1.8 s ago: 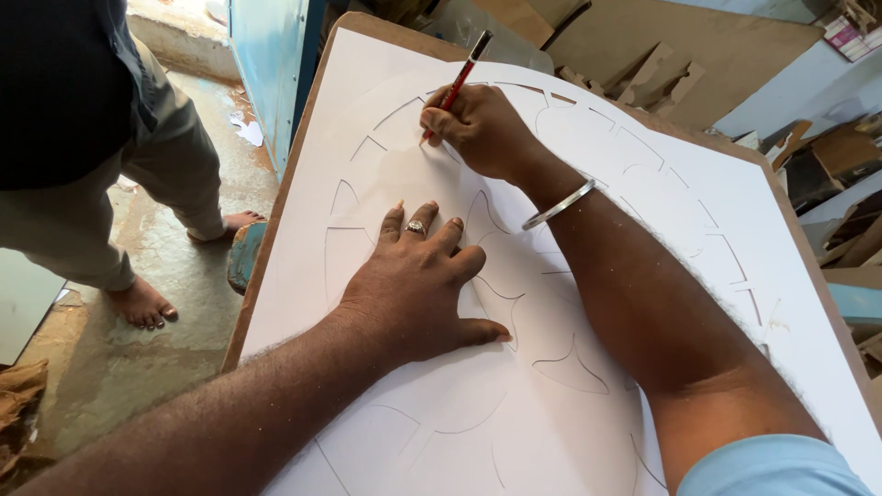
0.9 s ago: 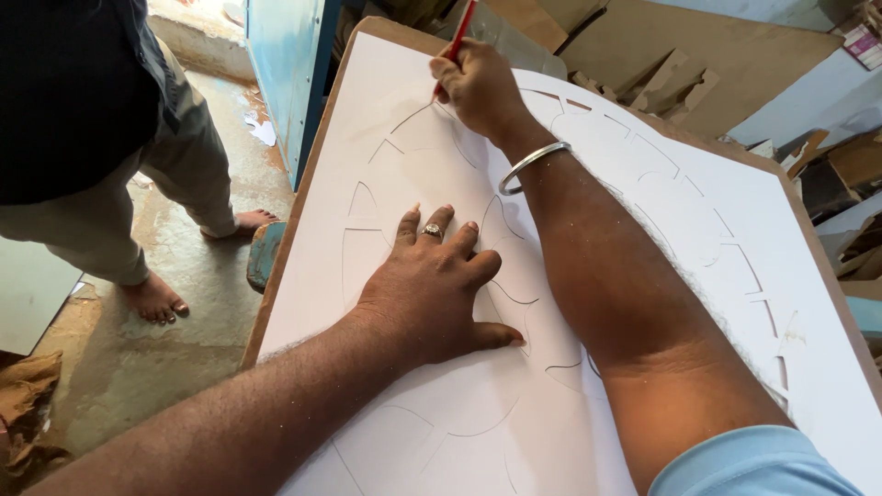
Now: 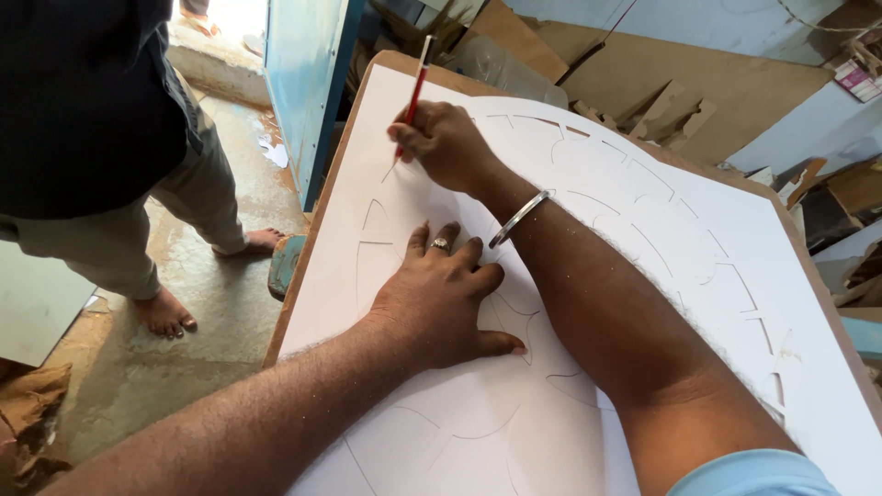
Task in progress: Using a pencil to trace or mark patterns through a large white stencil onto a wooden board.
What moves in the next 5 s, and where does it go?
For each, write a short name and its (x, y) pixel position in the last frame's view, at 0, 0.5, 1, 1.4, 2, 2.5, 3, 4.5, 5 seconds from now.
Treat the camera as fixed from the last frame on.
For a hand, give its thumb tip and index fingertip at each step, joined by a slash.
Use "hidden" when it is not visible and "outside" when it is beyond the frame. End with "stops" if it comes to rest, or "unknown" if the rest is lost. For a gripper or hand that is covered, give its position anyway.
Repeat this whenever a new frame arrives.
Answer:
red pencil with black end: (413, 101) (451, 133) (432, 126) (413, 149) (402, 177) (426, 155) (476, 181) (468, 213) (410, 187)
left hand: (520, 354)/(489, 266) (521, 357)/(492, 272) (519, 355)/(493, 270) (517, 352)/(492, 270) (517, 347)/(497, 269) (517, 352)/(493, 271) (514, 342)/(483, 275) (500, 324)/(464, 292) (497, 324)/(469, 283)
right hand: (393, 124)/(394, 138) (420, 154)/(419, 163) (405, 145)/(399, 156) (386, 174)/(384, 181) (373, 209)/(375, 212) (396, 186)/(398, 195) (444, 185)/(435, 186) (440, 243)/(437, 252) (382, 218)/(384, 222)

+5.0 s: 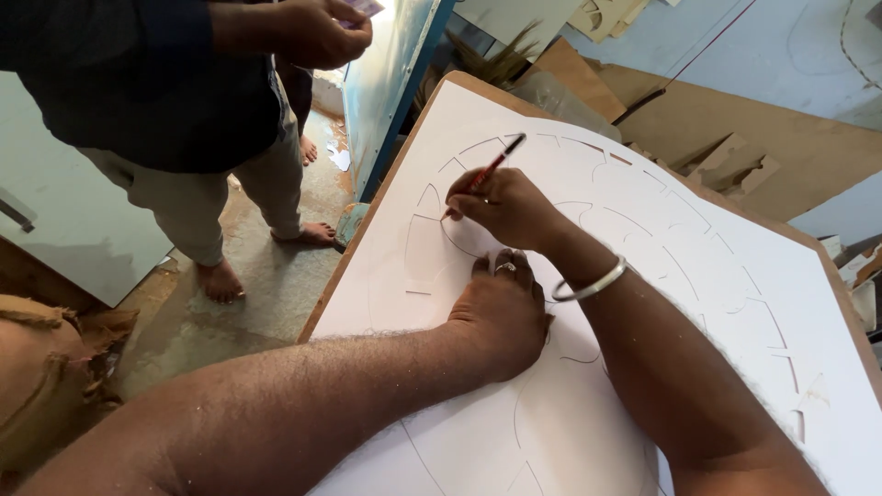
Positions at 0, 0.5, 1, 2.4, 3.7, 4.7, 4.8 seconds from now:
red pencil with black end: (482, 178) (424, 172) (464, 220) (572, 220) (537, 328) (522, 363) (519, 344)
left hand: (543, 319)/(520, 278) (542, 318)/(525, 283) (524, 328)/(513, 304) (534, 306)/(517, 273) (524, 314)/(528, 293) (528, 313)/(516, 298) (529, 314)/(509, 299)
right hand: (451, 202)/(451, 207) (407, 200)/(407, 203) (436, 259)/(437, 262) (540, 213)/(524, 205) (487, 337)/(475, 331) (459, 372)/(461, 370) (454, 351)/(455, 345)

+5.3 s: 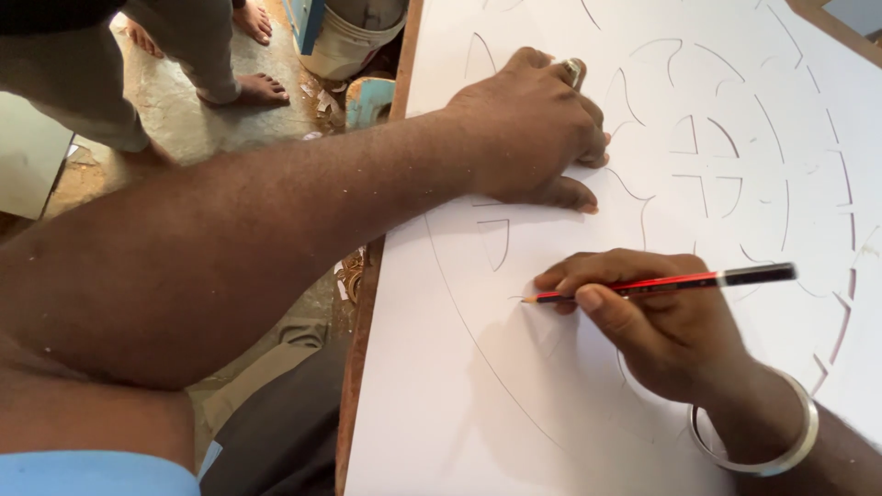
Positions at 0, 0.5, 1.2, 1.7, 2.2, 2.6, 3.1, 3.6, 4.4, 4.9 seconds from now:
red pencil with black end: (659, 285) (683, 296) (682, 291) (670, 318) (713, 263) (752, 248) (747, 324) (791, 407) (764, 367) (691, 451)
left hand: (591, 218)/(581, 163) (578, 240)/(582, 162) (584, 237)/(592, 155) (581, 234)/(591, 151) (567, 249)/(588, 145) (567, 245)/(588, 145) (563, 248)/(586, 150) (569, 253)/(597, 154) (555, 244)/(581, 158) (559, 250)/(579, 160)
right hand: (582, 290)/(562, 288) (610, 310)/(595, 314) (603, 313)/(577, 305) (593, 341)/(590, 340) (651, 287)/(630, 287) (685, 263)/(663, 261) (674, 336)/(670, 345) (699, 396)/(693, 382) (684, 368)/(673, 366) (610, 420)/(625, 416)

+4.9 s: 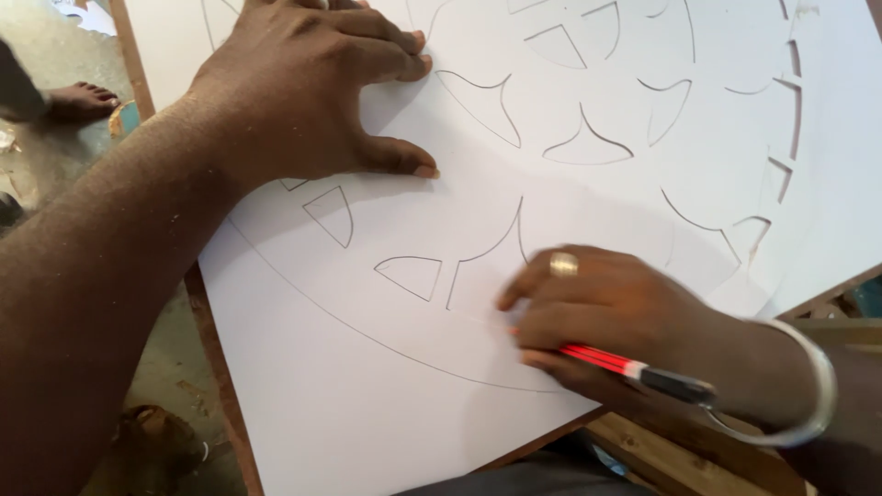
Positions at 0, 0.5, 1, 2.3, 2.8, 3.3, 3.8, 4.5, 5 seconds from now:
red pencil with black end: (606, 362) (716, 298) (687, 269) (693, 322) (751, 315) (794, 365) (808, 314) (746, 288) (756, 362)
left hand: (427, 180)/(415, 57) (420, 182)/(409, 67) (411, 183)/(401, 71) (414, 188)/(406, 75) (407, 187)/(388, 75) (395, 191)/(392, 76) (390, 184)/(397, 76) (386, 176)/(398, 71) (380, 152)/(380, 58)
right hand: (519, 357)/(535, 346) (635, 319)/(609, 311) (599, 296)/(588, 287) (589, 313)/(581, 313) (676, 323)/(647, 306) (681, 359)/(664, 347) (706, 308)/(692, 301) (659, 293)/(650, 286) (675, 359)/(659, 356)

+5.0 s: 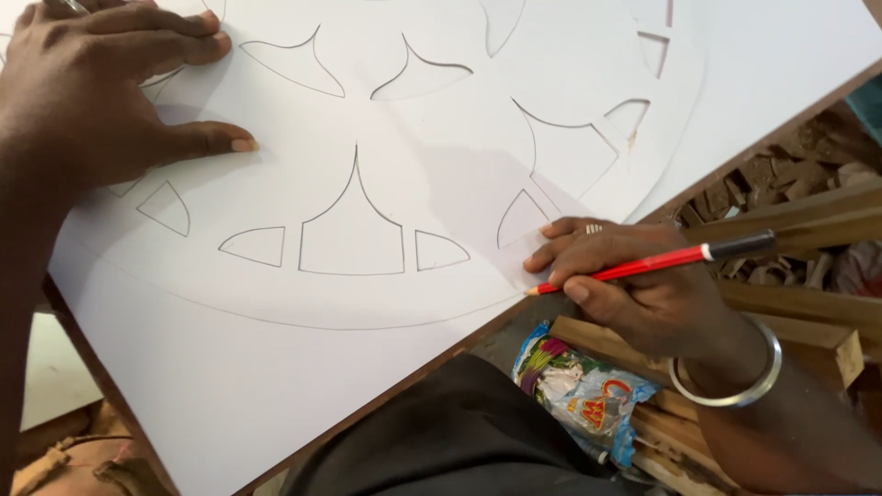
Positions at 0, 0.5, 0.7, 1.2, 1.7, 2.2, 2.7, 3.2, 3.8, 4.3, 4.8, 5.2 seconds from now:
red pencil with black end: (649, 265) (639, 254) (610, 276) (681, 222) (724, 142) (705, 104) (710, 107) (711, 138) (774, 123) (736, 111) (772, 106) (829, 19)
left hand: (238, 151)/(198, 54) (245, 142)/(202, 34) (249, 135)/(211, 23) (261, 135)/(222, 19) (256, 127)/(220, 19) (252, 128)/(211, 22) (239, 120)/(202, 14) (234, 112)/(199, 5) (238, 112)/(196, 5) (243, 124)/(198, 15) (233, 112)/(185, 2) (204, 119)/outside
right hand: (565, 283)/(553, 284) (561, 269)/(553, 270) (526, 299)/(524, 284) (600, 244)/(593, 241) (652, 169)/(642, 169) (645, 141)/(636, 147) (653, 141)/(645, 138) (653, 171)/(636, 164) (713, 122)/(694, 135) (682, 114)/(678, 125) (705, 108)/(703, 120) (759, 25)/(758, 37)

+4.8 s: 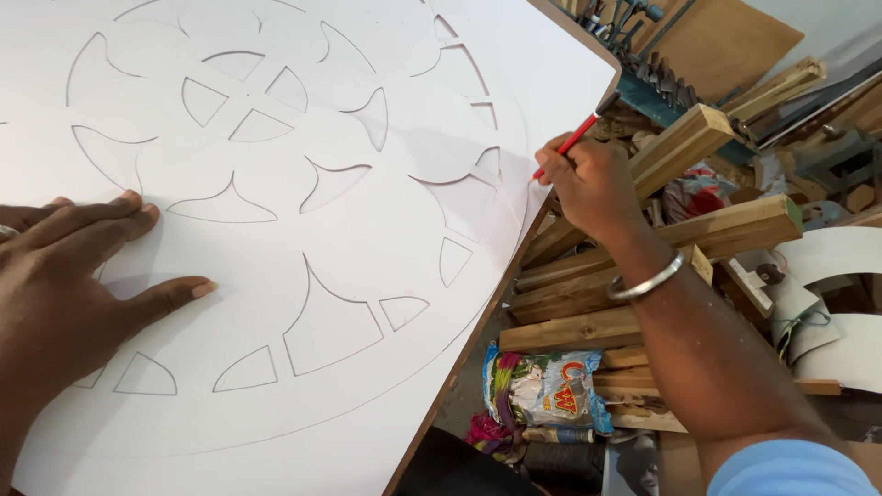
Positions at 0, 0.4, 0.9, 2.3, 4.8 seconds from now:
red pencil with black end: (573, 139) (574, 85) outside outside (513, 283)
left hand: (203, 289)/(136, 222) (188, 303)/(115, 221) (186, 325)/(125, 232) (166, 347)/(112, 244) unknown
right hand: (538, 154)/(542, 160) (541, 99)/(545, 104) (513, 18)/(517, 31) outside (480, 327)/(464, 327)

